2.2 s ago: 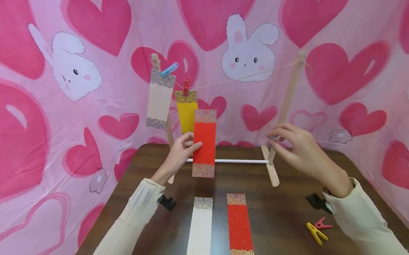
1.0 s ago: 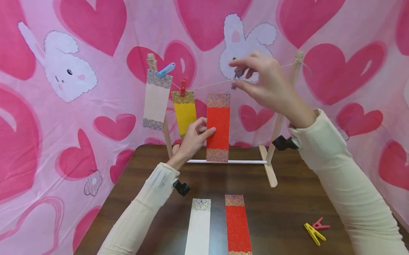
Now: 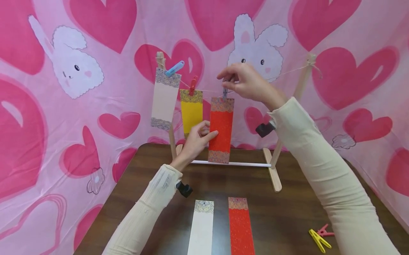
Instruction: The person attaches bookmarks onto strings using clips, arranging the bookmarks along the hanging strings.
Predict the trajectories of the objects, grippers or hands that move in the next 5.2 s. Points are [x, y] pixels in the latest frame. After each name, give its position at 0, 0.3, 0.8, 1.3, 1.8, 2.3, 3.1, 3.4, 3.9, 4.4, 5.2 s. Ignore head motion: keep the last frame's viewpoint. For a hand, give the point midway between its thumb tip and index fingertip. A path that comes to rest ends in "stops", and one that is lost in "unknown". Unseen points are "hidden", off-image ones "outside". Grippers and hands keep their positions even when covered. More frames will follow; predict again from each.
red bookmark: [220, 131] [220, 132] [222, 132] [223, 123] stops
gray clip: [226, 89] [224, 94] [223, 98] [223, 93] stops
left hand: [217, 131] [217, 132] [217, 133] [210, 138] [193, 150] [190, 167] [188, 192] [190, 200] [193, 204] [196, 211] [199, 213]
right hand: [221, 81] [220, 86] [219, 87] [228, 84] [249, 105] [267, 134] [302, 181] [310, 193] [312, 211] [311, 225] [311, 223]

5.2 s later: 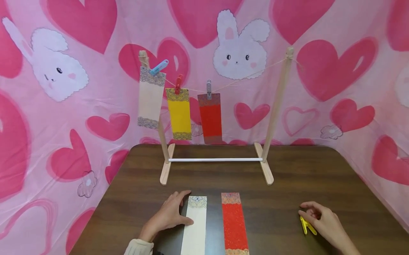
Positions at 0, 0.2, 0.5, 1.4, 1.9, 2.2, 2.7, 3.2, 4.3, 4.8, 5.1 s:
white bookmark: [194, 227] [195, 226] [198, 228] [205, 231] [211, 236] [211, 239] [210, 228] [204, 213] [201, 196] [208, 192] [215, 191]
red clip: [312, 214] [312, 213] [312, 213] [313, 214] [313, 213] [314, 213] [310, 215] [313, 213] [318, 206] [315, 189] [316, 176]
left hand: [192, 210] [192, 210] [191, 209] [192, 203] [204, 219] [202, 223] [200, 207] [193, 187] [197, 183] [205, 180] [211, 176]
right hand: [302, 212] [301, 212] [302, 212] [303, 212] [303, 212] [303, 212] [308, 210] [314, 214] [322, 210] [321, 192] [322, 180]

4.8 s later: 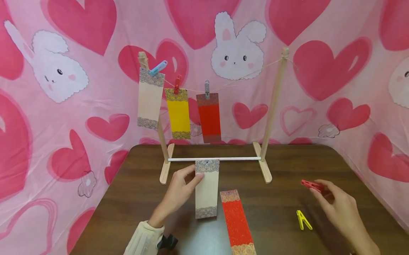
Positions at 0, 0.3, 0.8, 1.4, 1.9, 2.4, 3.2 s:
white bookmark: [206, 190] [214, 188] [221, 176] [232, 159] [231, 146] [237, 133] hidden
red clip: [311, 186] [312, 173] [304, 158] [289, 136] [280, 121] [267, 100] hidden
left hand: [204, 178] [210, 174] [220, 161] [229, 143] [226, 130] [230, 117] unknown
right hand: [317, 189] [318, 177] [308, 158] [290, 137] [284, 122] [273, 101] unknown

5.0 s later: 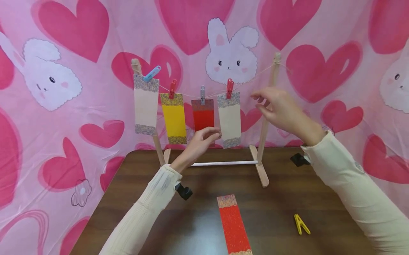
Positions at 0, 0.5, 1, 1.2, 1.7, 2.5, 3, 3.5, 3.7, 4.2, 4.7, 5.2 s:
red bookmark: [233, 228] [233, 228] [233, 228] [233, 228] [233, 228] [233, 228] [235, 227] [238, 233] [238, 234] [238, 221] [232, 207] [233, 207]
yellow clip: [301, 224] [301, 224] [301, 224] [301, 224] [301, 224] [301, 224] [298, 224] [298, 219] [297, 214] [304, 201] [305, 203] [301, 207]
left hand: [220, 133] [217, 142] [218, 155] [219, 160] [218, 173] [226, 193] [228, 207] [226, 212] [227, 211] [227, 197] [228, 182] [233, 187]
right hand: [254, 101] [263, 118] [271, 143] [278, 151] [284, 175] [293, 203] [296, 215] [299, 222] [299, 218] [306, 202] [309, 203] [304, 206]

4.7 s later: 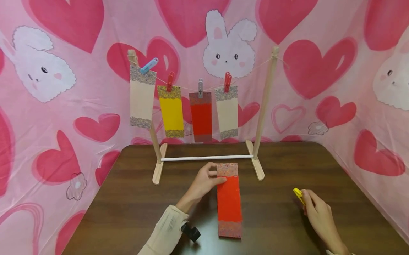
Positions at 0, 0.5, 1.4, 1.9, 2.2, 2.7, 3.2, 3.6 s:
red bookmark: [229, 200] [230, 200] [234, 196] [230, 157] [239, 140] [247, 129] [255, 117] hidden
yellow clip: [299, 196] [296, 199] [294, 191] [301, 163] [289, 140] [276, 111] [267, 75] hidden
left hand: [225, 176] [230, 181] [233, 177] [228, 141] [235, 122] [242, 109] [248, 97] unknown
right hand: [303, 196] [298, 199] [300, 193] [310, 165] [302, 144] [287, 115] [276, 75] unknown

